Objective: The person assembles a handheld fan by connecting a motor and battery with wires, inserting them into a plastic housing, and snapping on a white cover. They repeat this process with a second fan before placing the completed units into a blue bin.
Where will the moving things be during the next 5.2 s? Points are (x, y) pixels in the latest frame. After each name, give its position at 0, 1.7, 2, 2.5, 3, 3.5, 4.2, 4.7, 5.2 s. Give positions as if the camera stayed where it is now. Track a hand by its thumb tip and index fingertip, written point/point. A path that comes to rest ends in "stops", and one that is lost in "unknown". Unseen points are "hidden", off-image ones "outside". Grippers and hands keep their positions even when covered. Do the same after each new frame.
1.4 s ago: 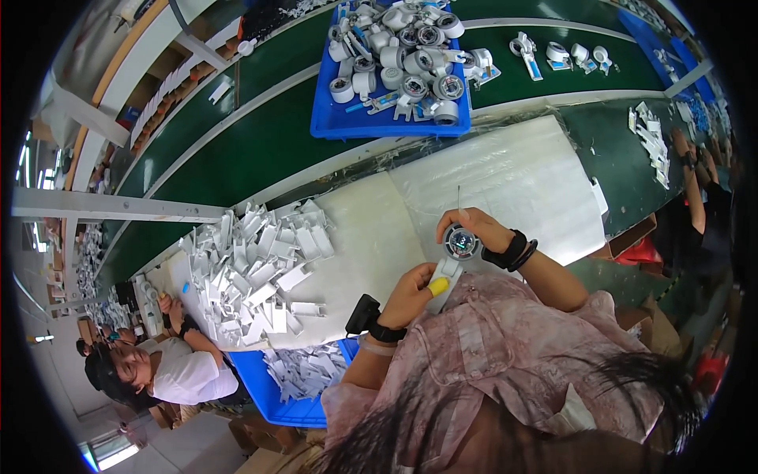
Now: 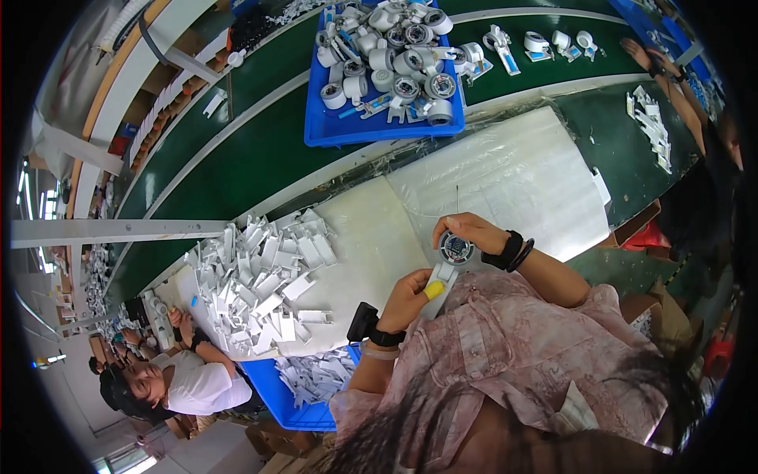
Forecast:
white handheld fan with handle cover: (448, 265) (258, 164) stops
white fan assembly with blue battery: hidden (492, 107) (502, 205) (484, 247) (454, 238) (461, 237) (471, 236) stops
left hand: (441, 287)/(446, 274) (362, 203)/(354, 185) (477, 222)/(467, 177) (467, 236)/(458, 206) (446, 237)/(450, 220) (453, 247)/(453, 218) (463, 253)/(465, 229) (462, 255)/(467, 233) (465, 251)/(470, 238)
right hand: (450, 221)/(439, 246) (495, 108)/(499, 105) (496, 189)/(495, 200) (499, 218)/(485, 230) (482, 232)/(486, 226) (477, 241)/(477, 236) stops

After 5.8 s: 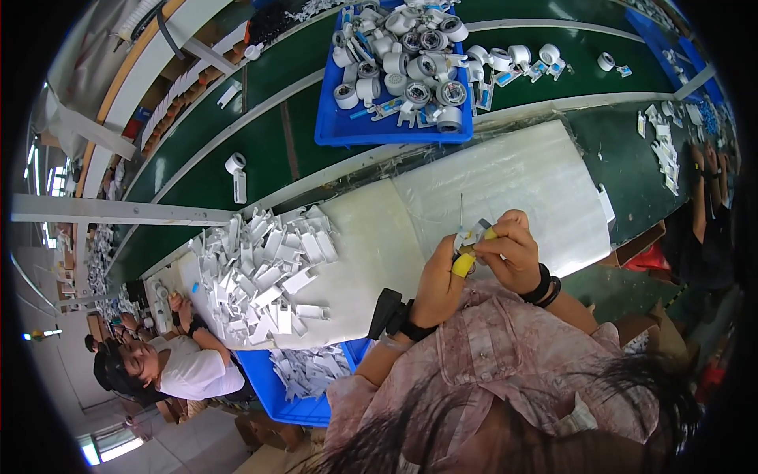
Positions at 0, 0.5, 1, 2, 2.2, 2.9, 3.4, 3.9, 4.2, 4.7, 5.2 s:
white fan assembly with blue battery: (470, 241) (470, 238) (473, 238) (322, 168) (263, 172) (246, 167) stops
white fan assembly with blue battery: hidden hidden hidden hidden hidden (484, 102) (498, 198) (462, 235) (453, 232) (466, 238) (470, 238)
left hand: (464, 258)/(465, 239) (464, 257)/(469, 246) (467, 259)/(472, 249) (304, 177)/(311, 171) (253, 182)/(254, 180) (367, 237)/(367, 228) (475, 215)/(450, 170) (448, 238)/(453, 214) (445, 234)/(454, 220) (454, 237)/(466, 224) (461, 254)/(469, 229)
right hand: (479, 253)/(480, 247) (476, 254)/(477, 249) (479, 253)/(481, 249) (475, 227)/(472, 214) (484, 179)/(481, 171) (496, 100)/(499, 95) (509, 193)/(503, 201) (488, 239)/(480, 240) (485, 225)/(486, 219) (482, 242)/(484, 237) (480, 248)/(480, 243)

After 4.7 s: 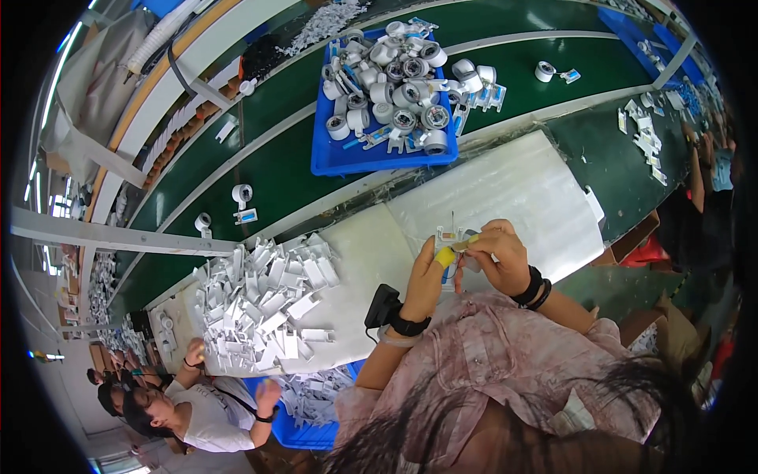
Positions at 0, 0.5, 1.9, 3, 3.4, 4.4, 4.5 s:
white fan assembly with blue battery: (457, 251) (460, 250) (462, 252) (459, 253) (458, 250) (432, 252) (394, 245)
left hand: (446, 251)/(457, 238) (453, 266)/(459, 242) (454, 272)/(460, 253) (451, 267)/(453, 256) (455, 269)/(459, 255) (415, 254)/(422, 246) (366, 241)/(373, 233)
right hand: (472, 253)/(473, 248) (471, 259)/(469, 254) (470, 263)/(470, 255) (467, 265)/(465, 257) (464, 265)/(465, 257) (454, 251)/(450, 238) (464, 226)/(461, 211)

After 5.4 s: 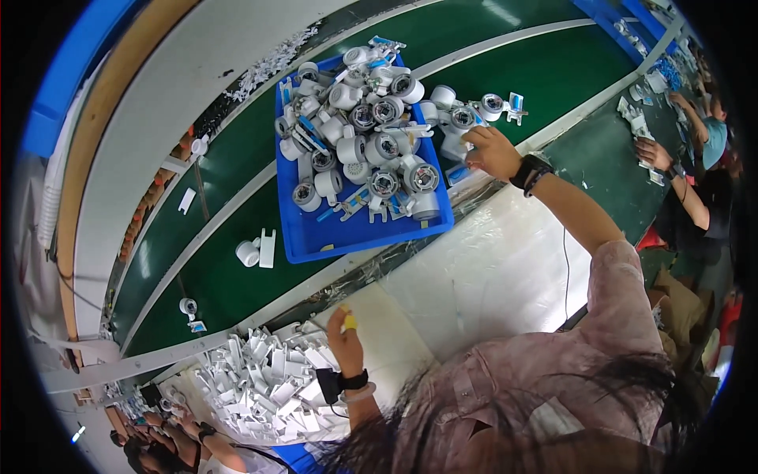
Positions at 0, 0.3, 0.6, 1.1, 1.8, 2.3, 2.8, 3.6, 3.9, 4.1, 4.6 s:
white fan assembly with blue battery: (458, 160) (498, 268) (488, 357) (470, 347) (467, 369) (469, 368) (467, 371) (467, 367) (456, 370) (394, 350) (252, 280)
left hand: (346, 325)/(338, 310) (440, 331)/(429, 306) (484, 337)/(470, 305) (452, 348)/(454, 334) (462, 368)/(459, 339) (464, 369)/(463, 344) (464, 372)/(465, 347) (463, 365)/(465, 347) (442, 360)/(449, 346) (356, 341)/(365, 324) (261, 303)/(244, 299)
right hand: (474, 166)/(472, 162) (494, 261)/(492, 257) (491, 341)/(478, 341) (487, 328)/(487, 327) (477, 361)/(479, 360) (477, 361)/(477, 362) (477, 362)/(479, 362) (475, 363)/(477, 364) (470, 360)/(469, 357) (480, 318)/(480, 308) (485, 160)/(488, 144)

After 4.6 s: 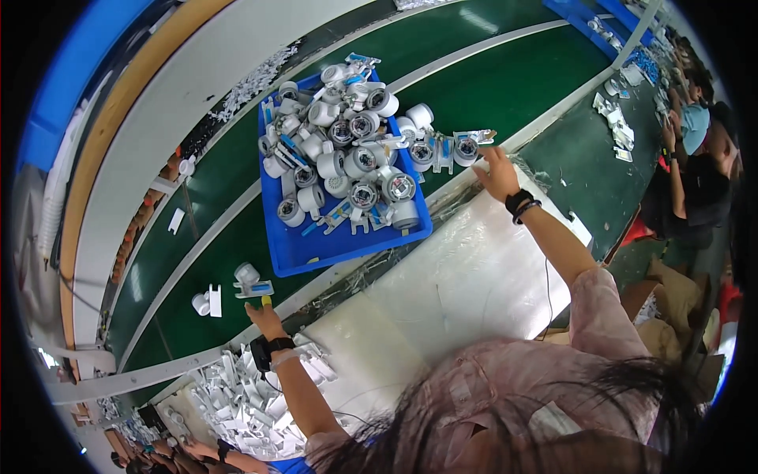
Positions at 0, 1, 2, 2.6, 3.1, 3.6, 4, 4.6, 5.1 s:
white fan assembly with blue battery: (251, 281) (252, 394) stops
white fan assembly with blue battery: (470, 146) (499, 154) (452, 366) (463, 393) (467, 397) (465, 394) (466, 394) (465, 396) (460, 385)
left hand: (259, 304)/(243, 300) (366, 322)/(367, 312) (441, 347)/(432, 331) (449, 359)/(448, 340) (459, 369)/(460, 354) (457, 367)/(459, 355) (463, 368)/(458, 351) (462, 364)/(465, 354) (460, 361)/(458, 349)
right hand: (477, 165)/(480, 150) (493, 136)/(488, 145) (466, 332)/(469, 323) (473, 356)/(473, 351) (471, 358)/(473, 357) stops

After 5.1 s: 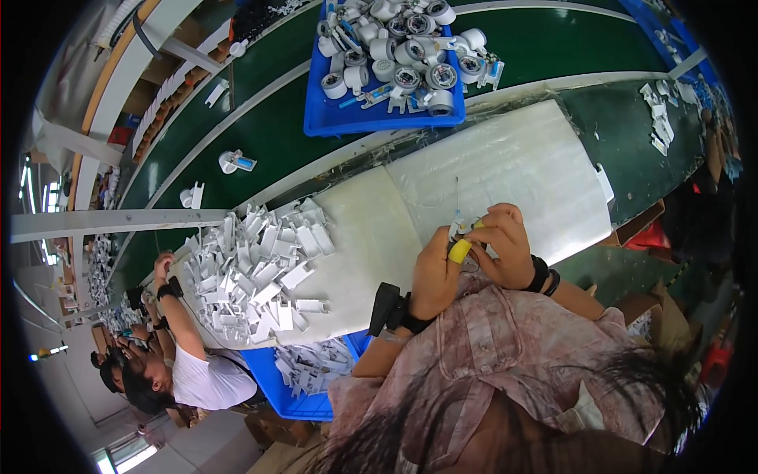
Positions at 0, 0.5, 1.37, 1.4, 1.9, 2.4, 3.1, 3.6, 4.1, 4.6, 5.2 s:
white fan assembly with blue battery: (464, 230) (471, 233) (464, 239) (465, 239) (470, 243) (469, 246) (362, 203) (297, 169) (404, 207) (427, 228) (430, 239)
left hand: (461, 245)/(460, 234) (464, 251)/(464, 232) (461, 251)/(461, 242) (461, 251)/(461, 242) (466, 256)/(465, 244) (462, 259)/(464, 246) (331, 198)/(343, 191) (274, 173)/(292, 170) (375, 209)/(381, 199) (401, 237)/(398, 230) (406, 250)/(403, 237)
right hand: (473, 242)/(473, 237) (473, 246)/(476, 244) (469, 247)/(468, 245) (470, 247)/(468, 246) (473, 251)/(475, 250) (471, 255)/(472, 252) (462, 203)/(461, 189) (483, 131)/(482, 127) (427, 215)/(407, 178) (448, 191)/(432, 201) (449, 201)/(433, 210)

